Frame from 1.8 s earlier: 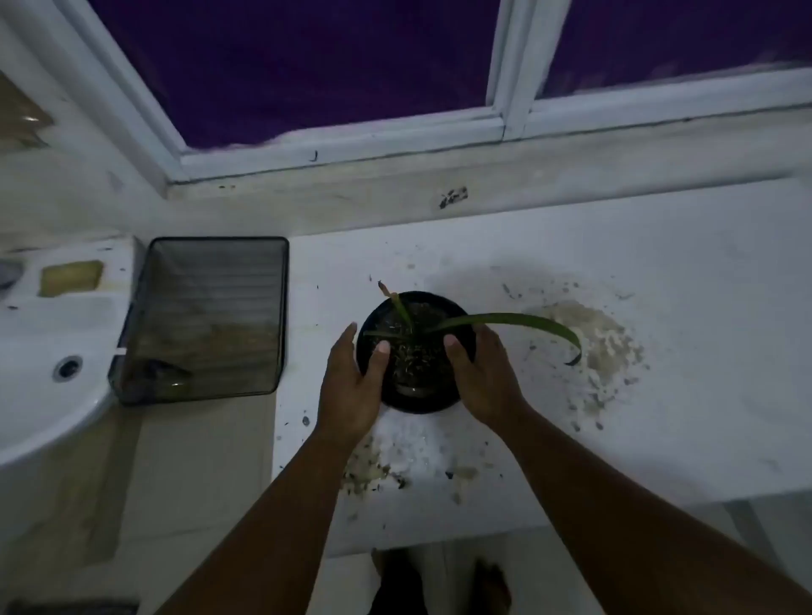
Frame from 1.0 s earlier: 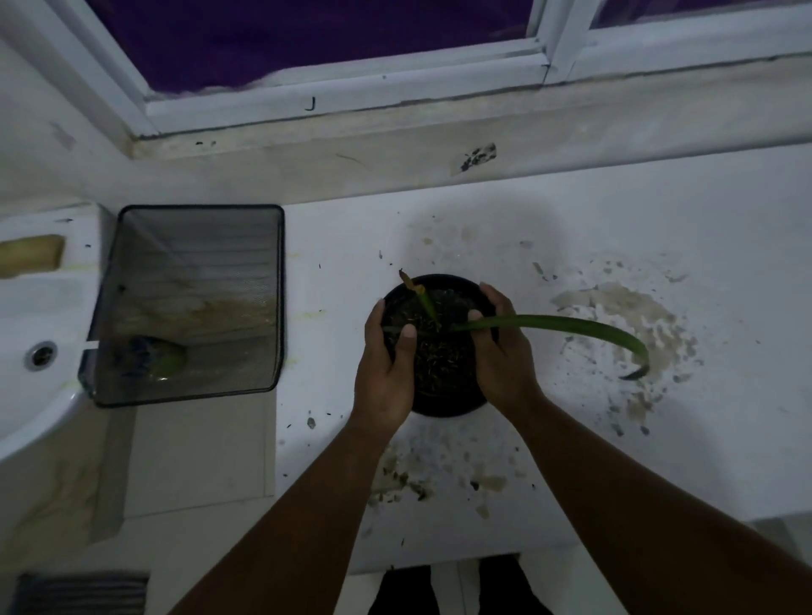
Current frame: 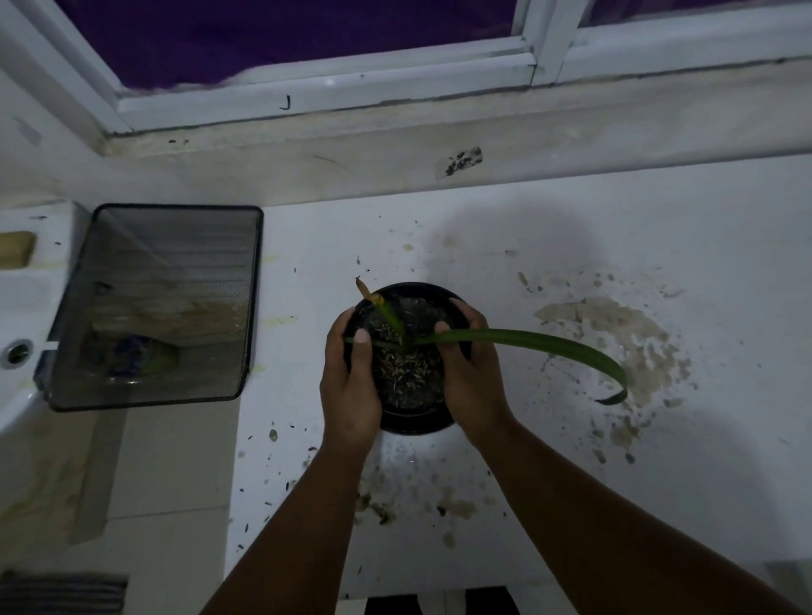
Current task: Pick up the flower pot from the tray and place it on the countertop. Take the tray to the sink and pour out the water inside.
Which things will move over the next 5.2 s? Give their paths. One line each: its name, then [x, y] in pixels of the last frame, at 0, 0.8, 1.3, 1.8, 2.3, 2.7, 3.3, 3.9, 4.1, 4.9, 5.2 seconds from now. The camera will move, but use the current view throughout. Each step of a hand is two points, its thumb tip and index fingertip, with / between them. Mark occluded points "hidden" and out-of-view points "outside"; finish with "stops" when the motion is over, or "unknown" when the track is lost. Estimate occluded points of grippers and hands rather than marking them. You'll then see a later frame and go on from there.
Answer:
black flower pot with plant: [409, 347] [413, 202] [411, 217] [410, 218] [411, 228] [411, 228] [411, 228] [411, 228] [411, 228] hidden hidden
round black tray: [410, 378] [410, 378] [410, 378] [410, 378] [410, 357] [413, 355] [409, 357] [320, 381] [236, 411] outside outside
left hand: [357, 332]/[359, 308] [365, 178]/[358, 163] [377, 195]/[369, 186] [359, 201]/[346, 194] [349, 327]/[340, 314] [352, 333]/[335, 318] [329, 347]/[327, 320] [191, 402]/[157, 376] [24, 473]/outside outside outside
right hand: [437, 320]/[449, 296] [443, 171]/[453, 158] [434, 192]/[440, 184] [449, 202]/[467, 194] [476, 309]/[482, 295] [471, 330]/[481, 311] [486, 340]/[484, 310] [361, 340]/[381, 290] [236, 377]/[265, 312] outside outside

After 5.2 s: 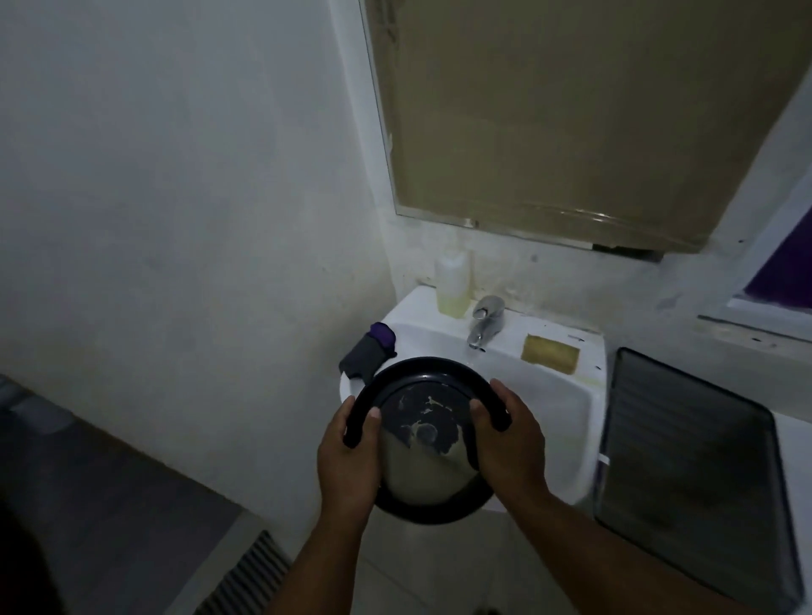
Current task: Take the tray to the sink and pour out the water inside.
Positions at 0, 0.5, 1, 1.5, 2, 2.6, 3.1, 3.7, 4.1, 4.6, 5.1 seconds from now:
round black tray: [428, 439] [415, 403] [425, 406] [441, 414] [441, 409] [443, 401] [445, 402] [448, 391] [452, 390] [446, 381] [451, 382]
left hand: [374, 409]/[365, 393] [376, 370]/[370, 365] [405, 366]/[403, 363] [416, 362]/[421, 391] [419, 348]/[418, 392] [415, 347]/[421, 383] [424, 348]/[427, 368] [421, 342]/[432, 376] [431, 342]/[432, 369] [428, 342]/[423, 370] [431, 334]/[430, 369]
right hand: [477, 401]/[495, 379] [454, 386]/[474, 376] [464, 400]/[488, 405] [487, 397]/[505, 412] [483, 387]/[480, 422] [478, 371]/[486, 400] [498, 382]/[483, 408] [497, 368]/[482, 398] [502, 370]/[492, 392] [491, 353]/[476, 377] [498, 358]/[488, 383]

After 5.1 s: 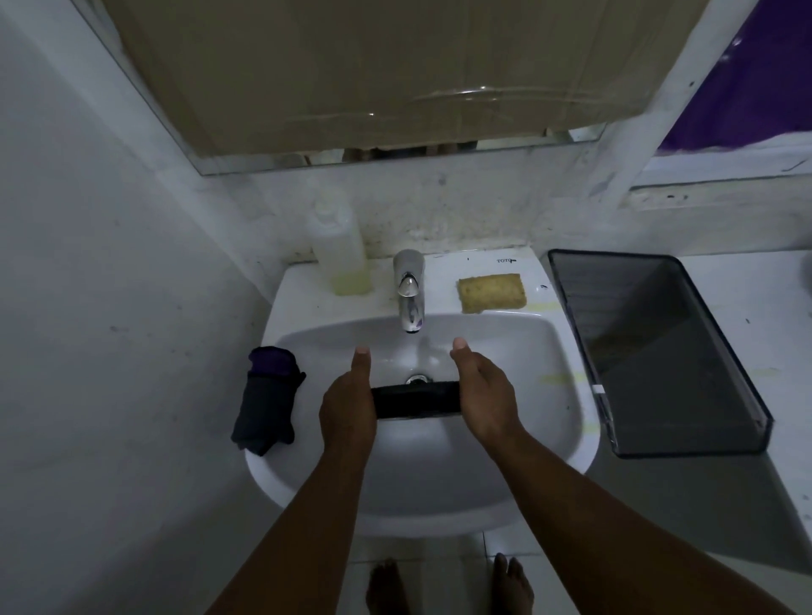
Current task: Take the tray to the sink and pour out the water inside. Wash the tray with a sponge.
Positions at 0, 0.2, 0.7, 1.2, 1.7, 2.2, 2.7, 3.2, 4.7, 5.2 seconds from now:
round black tray: [416, 399] [419, 400] [420, 400] [418, 406] [416, 416] [412, 426] stops
yellow sponge: [491, 293] [491, 293] [491, 293] [491, 293] [491, 293] [491, 293] [492, 289] [474, 280] [344, 251] [336, 254]
left hand: [355, 344]/[375, 390] [358, 343]/[373, 381] [374, 361]/[358, 356] [411, 411]/[395, 379] [390, 386]/[379, 381] [376, 367]/[387, 366] [398, 276]/[406, 270] [392, 272]/[408, 271] [311, 167]/[333, 174] [313, 174]/[331, 177]
right hand: [462, 340]/[453, 369] [469, 342]/[462, 369] [464, 344]/[450, 362] [445, 361]/[453, 369] [433, 380]/[460, 369] [442, 358]/[458, 334] [459, 297]/[472, 279] [448, 284]/[476, 280] [360, 232]/[355, 227] [367, 227]/[354, 229]

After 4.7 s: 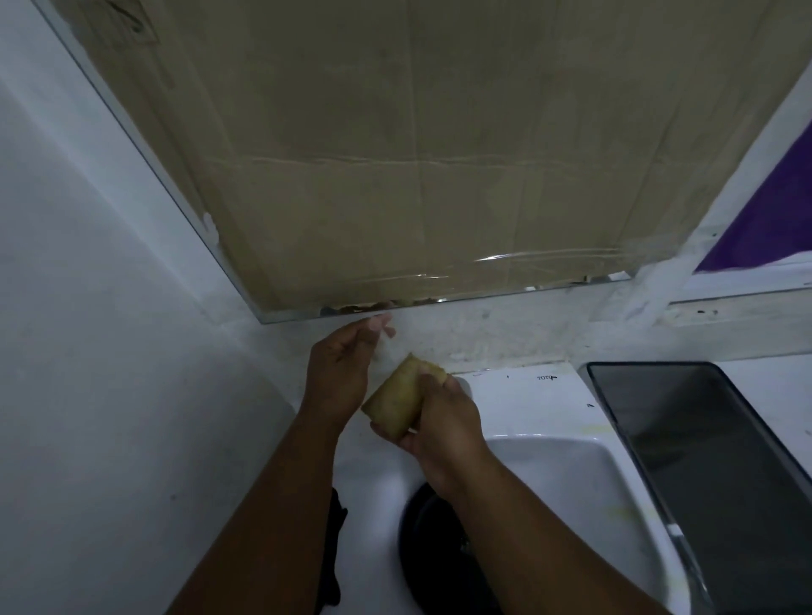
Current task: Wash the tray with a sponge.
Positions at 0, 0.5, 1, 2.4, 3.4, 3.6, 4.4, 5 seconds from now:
yellow sponge: [402, 396] [394, 398] [391, 387] [399, 405] [396, 376] [389, 377] [390, 381] [405, 390]
left hand: [372, 320]/[390, 322] [372, 324]/[387, 324] [378, 337]/[388, 326] [377, 337]/[387, 331] [381, 334]/[381, 321] [380, 339]/[381, 328] [380, 332]/[380, 327] [382, 359]/[356, 336]
right hand: [418, 377]/[410, 368] [424, 371]/[409, 369] [423, 358]/[405, 354] [439, 376]/[423, 373] [433, 350]/[415, 347] [420, 352]/[402, 348] [427, 354]/[410, 349] [442, 358]/[425, 356]

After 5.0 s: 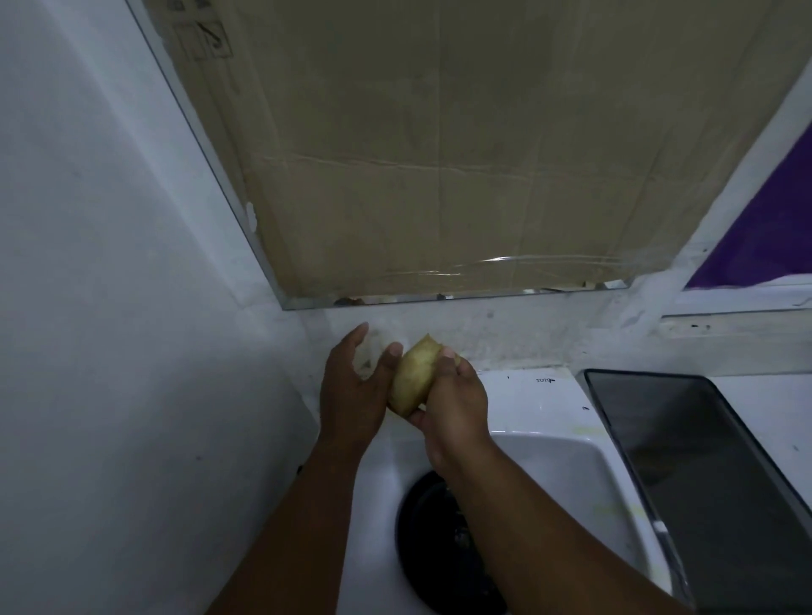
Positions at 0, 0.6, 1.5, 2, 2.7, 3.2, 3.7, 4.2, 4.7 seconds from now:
round black tray: [454, 548] [454, 548] [454, 548] [454, 548] [478, 545] [490, 550] [483, 546] [486, 554] [484, 547]
yellow sponge: [415, 375] [473, 484] [482, 536] [493, 506] [507, 517] [496, 522] [477, 544] [490, 530] [495, 523]
left hand: [395, 346]/[370, 326] [445, 476]/[450, 479] [459, 517]/[459, 507] [416, 484]/[401, 481] [428, 489]/[426, 518] [430, 487]/[437, 513] [423, 486]/[427, 514] [428, 488]/[427, 525] [424, 485]/[424, 521]
right hand: [450, 349]/[434, 347] [462, 467]/[463, 454] [479, 543]/[469, 507] [491, 479]/[482, 484] [499, 506]/[514, 507] [456, 518]/[470, 489] [442, 551]/[462, 526] [456, 538]/[472, 513] [467, 526]/[479, 505]

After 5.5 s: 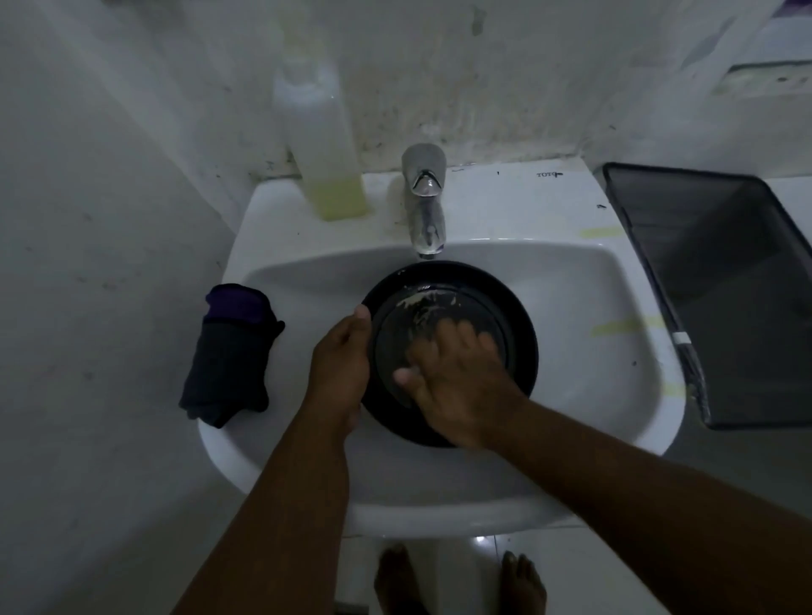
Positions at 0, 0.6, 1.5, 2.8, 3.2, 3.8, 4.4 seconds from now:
round black tray: [447, 354] [455, 361] [449, 369] [447, 375] [440, 368] [464, 369] [457, 368]
yellow sponge: hidden hidden hidden hidden [434, 355] [440, 318] [435, 312]
left hand: [359, 303]/[384, 320] [373, 308]/[397, 316] [376, 305]/[403, 321] [372, 304]/[399, 327] [364, 301]/[393, 321] [380, 306]/[408, 319] [374, 303]/[403, 324]
right hand: [402, 370]/[417, 357] [424, 319]/[445, 312] [420, 319]/[439, 310] [383, 347]/[396, 333] [393, 358]/[424, 336] [396, 307]/[423, 305] [390, 363]/[422, 305]

